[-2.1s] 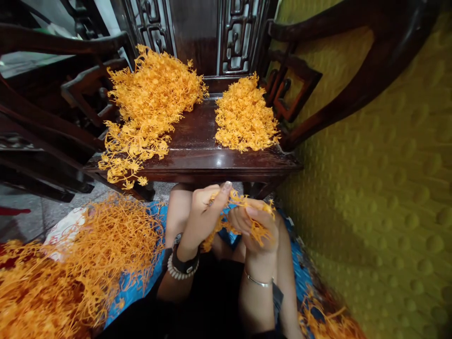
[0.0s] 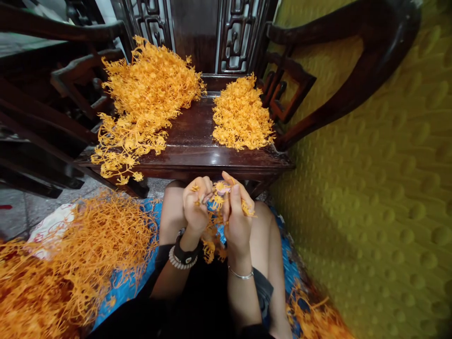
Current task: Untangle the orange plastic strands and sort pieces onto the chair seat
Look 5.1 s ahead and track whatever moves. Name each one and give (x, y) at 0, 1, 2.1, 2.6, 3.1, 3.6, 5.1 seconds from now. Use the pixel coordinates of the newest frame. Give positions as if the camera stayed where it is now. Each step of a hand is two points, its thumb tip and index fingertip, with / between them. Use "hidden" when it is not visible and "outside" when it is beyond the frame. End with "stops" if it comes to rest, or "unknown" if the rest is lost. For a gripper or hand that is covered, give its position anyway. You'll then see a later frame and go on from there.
orange plastic branched strand: (220, 207) (222, 201) (259, 206) (238, 201) (229, 228) (210, 232) (263, 228)
left hand: (204, 186)/(199, 199) (206, 175)/(210, 200) (255, 111)/(250, 123) (242, 220)/(240, 176) (248, 221)/(246, 236) (219, 225)/(222, 232) (250, 221)/(238, 228)
right hand: (234, 182)/(220, 175) (245, 184)/(234, 201) (291, 179)/(273, 187) (250, 179)/(235, 171) (276, 185)/(264, 214) (275, 191)/(275, 207) (283, 204)/(277, 235)

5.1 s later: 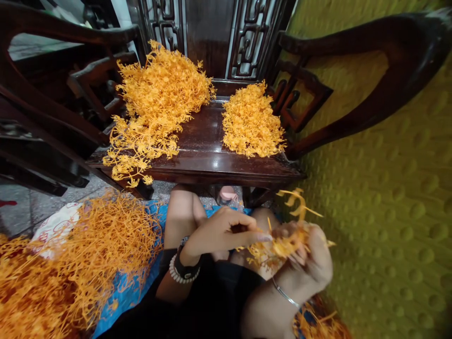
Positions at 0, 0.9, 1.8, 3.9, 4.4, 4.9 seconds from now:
orange plastic branched strand: (281, 243) (253, 237) hidden (168, 217) (184, 220) (227, 210)
left hand: (267, 235)/(253, 241) (242, 217)/(230, 237) unknown
right hand: (304, 220)/(294, 250) (271, 224)/(272, 254) (346, 245)/(293, 258) unknown

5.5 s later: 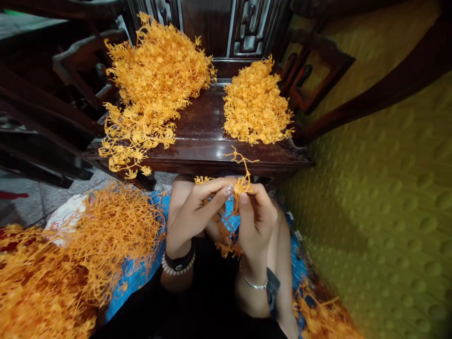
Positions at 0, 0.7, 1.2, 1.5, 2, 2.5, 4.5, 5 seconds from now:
orange plastic branched strand: (237, 193) (229, 177) (224, 182) (230, 198) (213, 220) (195, 207) (221, 218) (224, 217)
left hand: (233, 189)/(246, 182) (230, 182)/(242, 176) (240, 173)/(231, 192) (239, 171)/(225, 196) (226, 175)/(215, 201) (181, 161)/(180, 192) (231, 193)/(239, 203) (232, 193)/(239, 202)
right hand: (242, 192)/(235, 196) (249, 179)/(243, 174) (247, 180)/(240, 192) (254, 183)/(249, 206) (251, 181)/(249, 203) (251, 152)/(247, 161) unknown

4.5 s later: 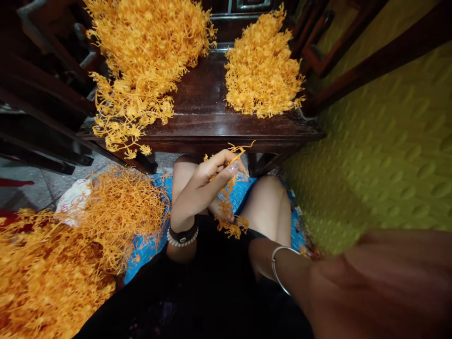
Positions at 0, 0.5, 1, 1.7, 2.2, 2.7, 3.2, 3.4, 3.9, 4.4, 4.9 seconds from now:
orange plastic branched strand: (229, 188) (232, 188) (236, 179) (246, 170) (261, 160) (244, 162) (255, 194) (248, 185) (249, 158) (263, 155) (253, 162)
left hand: (239, 163)/(247, 173) (241, 162)/(248, 173) (241, 161)/(246, 159) (231, 146)/(238, 141) (243, 158)/(250, 150) (232, 152)/(233, 152) (247, 172)/(251, 183) (244, 174)/(249, 190) (239, 153)/(236, 133) (268, 158)/(269, 155) (260, 161)/(251, 163)

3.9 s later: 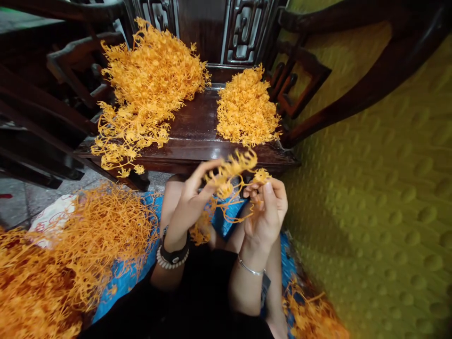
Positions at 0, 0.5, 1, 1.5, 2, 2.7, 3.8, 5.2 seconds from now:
orange plastic branched strand: (230, 184) (242, 182) (233, 188) (224, 197) (220, 199) (224, 207) (218, 219) (196, 220)
left hand: (219, 180)/(219, 161) (244, 186)/(247, 182) (239, 187)/(232, 188) (248, 194)/(241, 208) (245, 190)/(232, 213) (229, 187)/(243, 206) (233, 197)/(225, 214) (208, 178)/(204, 204)
right hand: (264, 182)/(262, 184) (257, 191)/(253, 189) (239, 192)/(246, 189) (255, 188)/(258, 212) (309, 192)/(259, 200) (265, 189)/(259, 208) (259, 186)/(250, 180) (295, 202)/(281, 189)

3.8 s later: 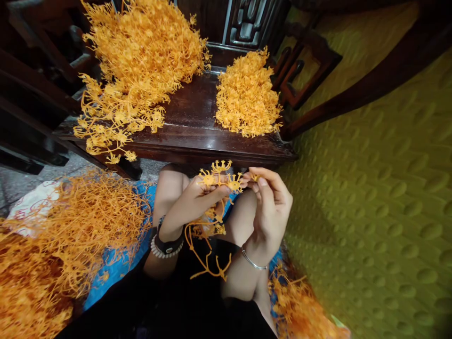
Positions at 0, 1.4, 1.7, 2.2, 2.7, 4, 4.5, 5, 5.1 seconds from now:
orange plastic branched strand: (215, 209) (194, 210) (214, 216) (212, 221) (263, 254) (207, 239) (215, 256) (199, 252) (196, 242)
left hand: (233, 186)/(223, 204) (207, 166)/(201, 193) (236, 192)/(228, 217) (246, 202)/(231, 218) (295, 241)/(272, 258) (248, 199)/(214, 222) (276, 219)/(234, 241) (221, 181)/(202, 225) (217, 173)/(206, 216)
right hand: (260, 176)/(251, 169) (299, 193)/(285, 180) (253, 188)/(244, 190) (244, 181)/(226, 182) (336, 241)/(325, 207) unknown

